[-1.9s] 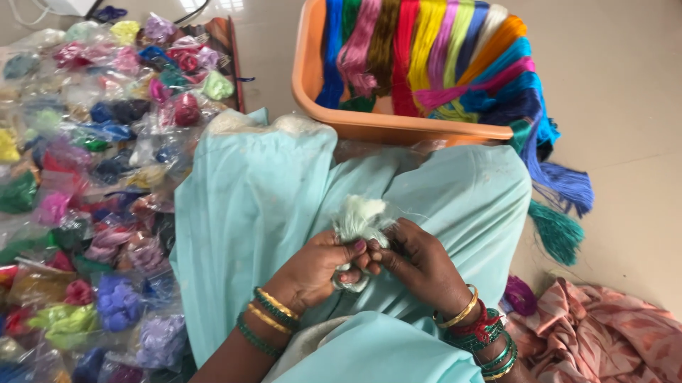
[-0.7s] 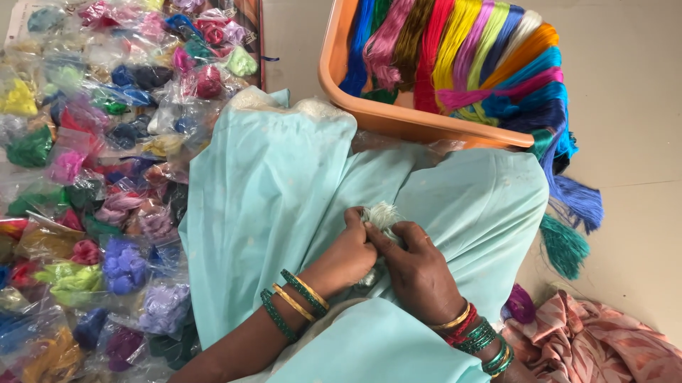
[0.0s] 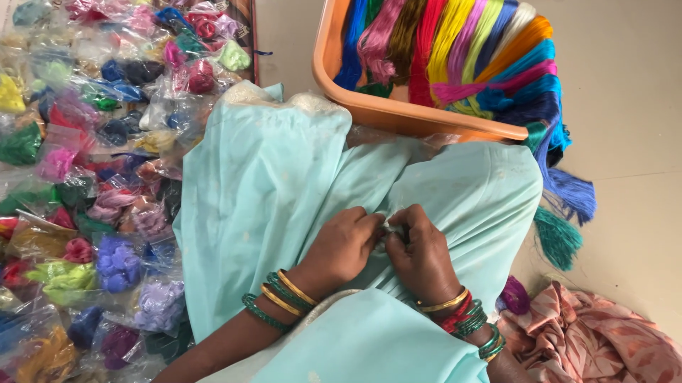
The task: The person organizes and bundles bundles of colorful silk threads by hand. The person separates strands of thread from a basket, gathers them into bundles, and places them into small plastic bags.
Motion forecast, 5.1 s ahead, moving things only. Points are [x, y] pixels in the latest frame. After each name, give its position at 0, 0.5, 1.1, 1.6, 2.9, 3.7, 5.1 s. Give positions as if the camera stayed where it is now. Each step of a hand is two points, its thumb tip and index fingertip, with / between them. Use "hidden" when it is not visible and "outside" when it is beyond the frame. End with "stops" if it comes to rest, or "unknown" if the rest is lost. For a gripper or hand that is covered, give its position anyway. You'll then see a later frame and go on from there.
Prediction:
pale mint-green thread bundle: [385, 226] [388, 242] [382, 231] [412, 233] [434, 231] [488, 218] [437, 244]
left hand: [377, 237]/[382, 222] [378, 228]/[394, 236] [371, 216]/[390, 224] [393, 248]/[383, 243] [413, 230]/[402, 207] [439, 249]/[440, 260] [396, 198]/[402, 187]
right hand: [395, 238]/[396, 221] [404, 241]/[399, 222] [404, 241]/[394, 222] [442, 241]/[439, 222] [466, 259]/[456, 246] [574, 187]/[539, 185] [429, 238]/[436, 228]

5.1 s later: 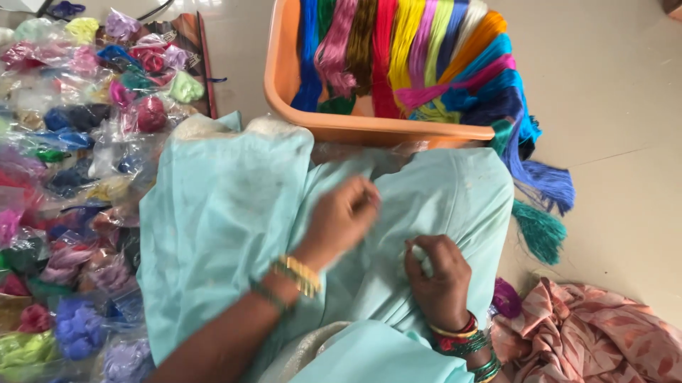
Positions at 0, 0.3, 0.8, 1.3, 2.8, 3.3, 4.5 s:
pale mint-green thread bundle: [419, 256] [395, 273] [392, 264] [404, 280] [432, 278] [422, 278] [400, 231]
small clear plastic bag: [409, 149] [409, 149] [414, 148] [411, 103] [384, 243] [393, 236] [390, 233]
left hand: [374, 212]/[378, 200] [337, 162]/[340, 151] [412, 174]/[413, 170] [382, 159]/[380, 145] [367, 233]/[357, 214] [391, 258]/[387, 254] [400, 250]/[409, 218]
right hand: [411, 251]/[415, 240] [390, 270]/[387, 254] [387, 280]/[382, 255] [394, 277]/[395, 257] [423, 263]/[420, 250] [413, 267]/[410, 256] [403, 263]/[401, 224]

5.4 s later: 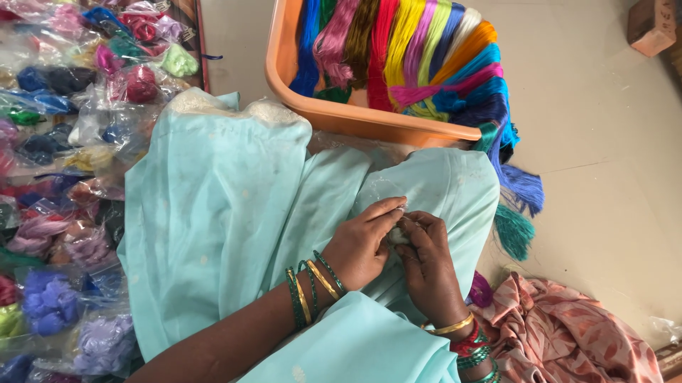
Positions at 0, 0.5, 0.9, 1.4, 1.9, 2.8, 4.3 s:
pale mint-green thread bundle: [396, 234] [421, 245] [424, 234] [399, 207] [399, 218] [383, 243] hidden
small clear plastic bag: [388, 204] [398, 220] [410, 214] [401, 205] [401, 223] [388, 236] hidden
left hand: [381, 245]/[405, 209] [385, 261]/[420, 239] [394, 262]/[425, 236] [388, 254]/[421, 222] [388, 239]/[398, 214] [379, 231]/[378, 233] unknown
right hand: [403, 250]/[399, 221] [398, 250]/[407, 224] [410, 234]/[436, 220] [397, 272]/[393, 244] [392, 262]/[383, 246] [410, 258]/[421, 240] [414, 230]/[407, 210]

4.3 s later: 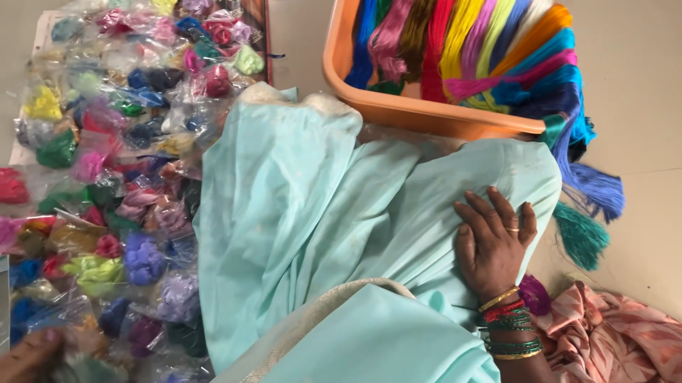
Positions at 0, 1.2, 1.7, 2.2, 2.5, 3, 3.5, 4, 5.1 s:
teal silk thread skein: [568, 220] [568, 220] [554, 147] [588, 133] [598, 159] [609, 225] [495, 237] [466, 234] [438, 225]
right hand: [462, 225]/[456, 205] [499, 234]/[500, 208] [535, 150]/[557, 136] [597, 147]/[602, 139] [625, 170]/[621, 154] [674, 238]/[657, 241] [627, 267]/[611, 259] [456, 245]/[449, 191] [545, 268]/[528, 256]

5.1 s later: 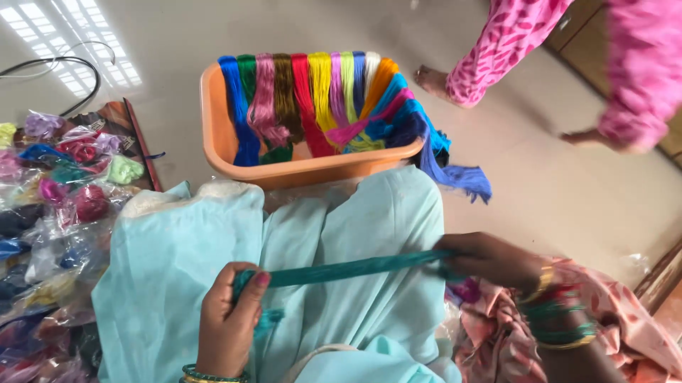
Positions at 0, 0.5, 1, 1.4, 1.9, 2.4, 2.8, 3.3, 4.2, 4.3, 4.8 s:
teal silk thread skein: [346, 269] [330, 264] [305, 252] [309, 259] [283, 234] [316, 263] [287, 247] [307, 264] [326, 271] [322, 276] [309, 242]
left hand: [264, 276]/[263, 278] [258, 290]/[250, 288] [206, 269]/[204, 267] [203, 283]/[196, 268] [165, 266]/[150, 256] [220, 274]/[213, 247] [179, 281]/[164, 265] [172, 284]/[162, 269] [206, 302]/[201, 287] [226, 299]/[219, 276] [200, 309]/[198, 276]
right hand: [445, 268]/[431, 262] [409, 243]/[413, 181] [428, 235]/[402, 221] [418, 208]/[422, 166] [419, 214]/[391, 202] [390, 221]/[373, 166] [329, 247]/[320, 242] [450, 200]/[446, 164] [474, 230]/[465, 183] [430, 239]/[422, 177] [381, 208]/[361, 192]

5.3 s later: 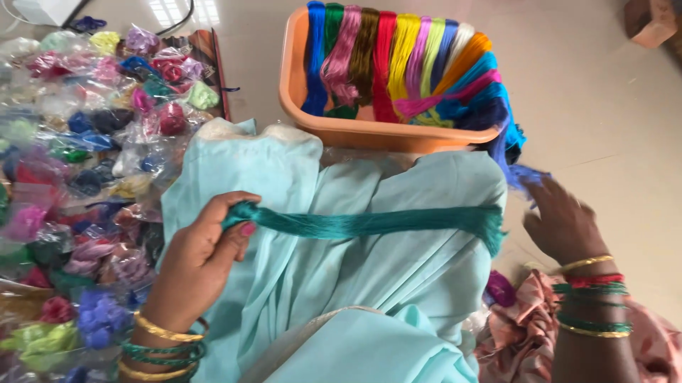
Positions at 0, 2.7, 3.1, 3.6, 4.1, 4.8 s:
teal silk thread skein: [364, 223] [200, 131] [326, 131] [403, 222] [341, 194] [367, 206]
left hand: [249, 229]/[253, 201] [25, 70]/[42, 93] [174, 69]/[188, 89] [299, 218]/[301, 209] [264, 212]/[264, 199] [271, 204]/[274, 190]
right hand: [531, 211]/[524, 175] [481, 211]/[477, 140] [384, 208]/[363, 201] [552, 247]/[557, 211] [365, 195]/[339, 176] [396, 204]/[410, 149]

